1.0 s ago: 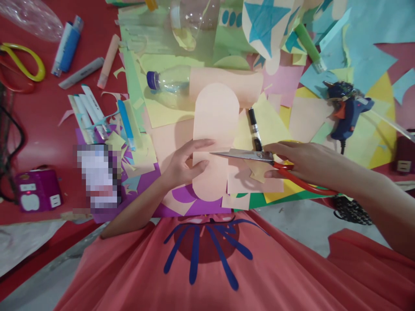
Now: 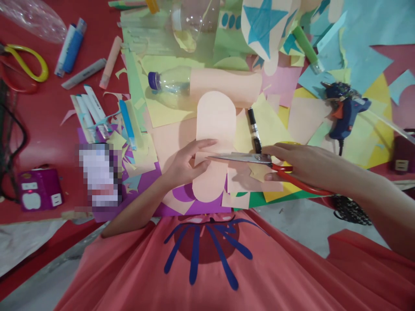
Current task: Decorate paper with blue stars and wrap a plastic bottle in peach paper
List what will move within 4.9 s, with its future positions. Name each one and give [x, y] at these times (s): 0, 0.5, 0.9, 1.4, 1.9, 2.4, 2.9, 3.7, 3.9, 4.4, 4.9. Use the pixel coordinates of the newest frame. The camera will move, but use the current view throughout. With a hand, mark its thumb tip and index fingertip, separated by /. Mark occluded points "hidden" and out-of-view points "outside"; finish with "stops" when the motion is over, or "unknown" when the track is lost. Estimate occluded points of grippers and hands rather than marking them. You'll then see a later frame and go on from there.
scissors with red and yellow handles: [266, 160] [265, 160] [266, 163] [266, 163] [262, 163] [262, 161] [258, 162] [301, 146] [303, 144] stops
rounded peach paper cutout: [214, 143] [215, 143] [216, 144] [215, 145] [216, 143] [214, 144] [216, 143] [188, 110] [209, 150] [208, 159] [208, 159]
left hand: [209, 161]/[215, 143] [210, 162]/[216, 142] [211, 163]/[216, 143] [212, 163]/[217, 142] [211, 163]/[218, 142] [211, 163]/[217, 141] [210, 163]/[218, 142] [183, 133]/[189, 132] [194, 154]/[197, 137] [192, 163]/[195, 147] [172, 132]/[177, 122]
right hand: [260, 173]/[256, 158] [260, 171]/[253, 157] [258, 176]/[254, 159] [256, 174]/[251, 157] [253, 173]/[250, 157] [255, 172]/[250, 155] [257, 167]/[247, 158] [290, 155]/[297, 150] [296, 154]/[301, 144] [299, 145]/[300, 134] [259, 148]/[253, 142]

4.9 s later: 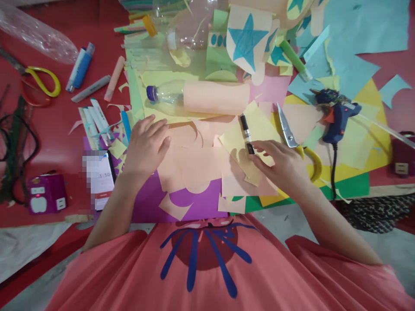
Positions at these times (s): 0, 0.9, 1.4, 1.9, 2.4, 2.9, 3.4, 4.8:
rounded peach paper cutout: [204, 164] [196, 162] [208, 142] [212, 135] stops
light green paper sheet: hidden [138, 108] [138, 108] [138, 108] [138, 108] [139, 110] [137, 105] [134, 97]
left hand: [169, 139]/[174, 130] [162, 167]/[159, 153] [190, 153]/[190, 136] [163, 157]/[152, 140] [152, 151]/[139, 138] [138, 144]/[133, 133] [136, 127]/[123, 113] [129, 111]/[131, 114]
right hand: [252, 153]/[247, 148] [203, 187]/[199, 158] [205, 165]/[198, 145] [168, 152]/[161, 146] [147, 133]/[145, 121] [149, 132]/[143, 120] [144, 131]/[143, 122] [152, 126]/[139, 115]

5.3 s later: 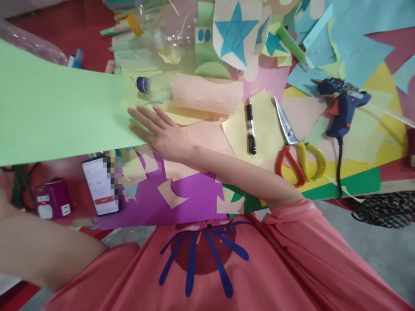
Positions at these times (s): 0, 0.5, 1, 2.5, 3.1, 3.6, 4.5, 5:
rounded peach paper cutout: [207, 136] hidden hidden [203, 142] [202, 140] [313, 86] [217, 145] [206, 151]
light green paper sheet: [140, 115] [162, 130] [209, 155] [152, 151] [151, 151] [179, 168] [222, 175] [229, 174]
right hand: [145, 137]/[127, 128] [224, 164]/[205, 154] [256, 193]/[246, 180] [202, 171]/[198, 146] [208, 156]/[200, 143] [304, 113]/[284, 94] [241, 158]/[234, 136] [252, 153]/[255, 131]

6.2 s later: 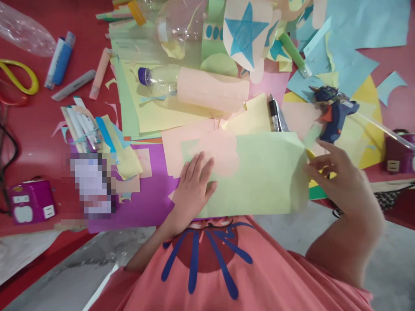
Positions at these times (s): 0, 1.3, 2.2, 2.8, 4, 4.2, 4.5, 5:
rounded peach paper cutout: [219, 155] [233, 147] [222, 136] [224, 137] [258, 107] [265, 107] [267, 105] [267, 102]
black pen: [274, 114] [274, 114] [274, 114] [274, 114] [281, 115] [282, 115] [283, 116] hidden
light green paper sheet: [250, 175] [239, 177] stops
left hand: [213, 181]/[213, 160] [210, 171]/[206, 151] [213, 167]/[205, 147] [212, 166]/[202, 146] [207, 162]/[207, 146] [210, 163]/[208, 146] [211, 166]/[208, 146] [211, 167]/[209, 146]
right hand: [302, 164]/[310, 143] [212, 157]/[202, 144] [208, 142]/[198, 134] [206, 143]/[197, 133] [252, 111]/[255, 85] [274, 115]/[280, 105] [271, 123]/[281, 112] [272, 123]/[280, 108]

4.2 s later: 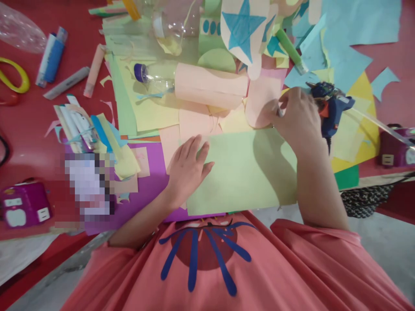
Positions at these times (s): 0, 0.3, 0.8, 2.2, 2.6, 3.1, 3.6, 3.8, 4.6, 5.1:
rounded peach paper cutout: [263, 104] [265, 102] [265, 98] [269, 124] [243, 150] [238, 162] [234, 160] stops
black pen: [280, 111] [281, 112] hidden [385, 28] [255, 156] [259, 153] [235, 144] [234, 145] [249, 141] [247, 141]
right hand: [272, 111]/[278, 102] [269, 120]/[278, 109] [269, 120]/[277, 105] [386, 31]/[357, 32] [229, 149]/[228, 145] [225, 140]/[221, 147] [220, 141]/[203, 126] [218, 141]/[202, 127] [221, 140]/[222, 140] [221, 140]/[222, 141]

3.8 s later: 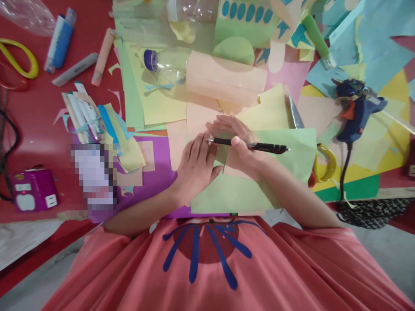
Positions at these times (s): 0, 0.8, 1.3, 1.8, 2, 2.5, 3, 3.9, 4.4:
rounded peach paper cutout: [243, 162] [243, 160] [243, 160] [243, 160] [243, 160] [247, 140] [249, 119] [247, 113] [247, 113]
black pen: [250, 145] [264, 140] [262, 140] [266, 140] [278, 135] [247, 168] [254, 141] [264, 121] [264, 121]
light green paper sheet: [246, 185] [246, 185] [246, 185] [246, 185] [246, 185] [246, 185] [246, 185] [248, 180] [266, 172]
left hand: [218, 164]/[214, 143] [217, 164]/[219, 141] [218, 165]/[220, 142] [218, 164]/[219, 142] [217, 164]/[218, 141] [219, 164]/[219, 141] [218, 164]/[216, 140] [203, 157]/[202, 133] [208, 139]/[209, 145]
right hand: [230, 139]/[212, 123] [231, 137]/[231, 138] [230, 138]/[231, 139] [231, 134]/[232, 136] [246, 118]/[237, 123] [234, 162]/[225, 147] [240, 131]/[232, 124] [278, 142]/[273, 147] [292, 122]/[282, 125]

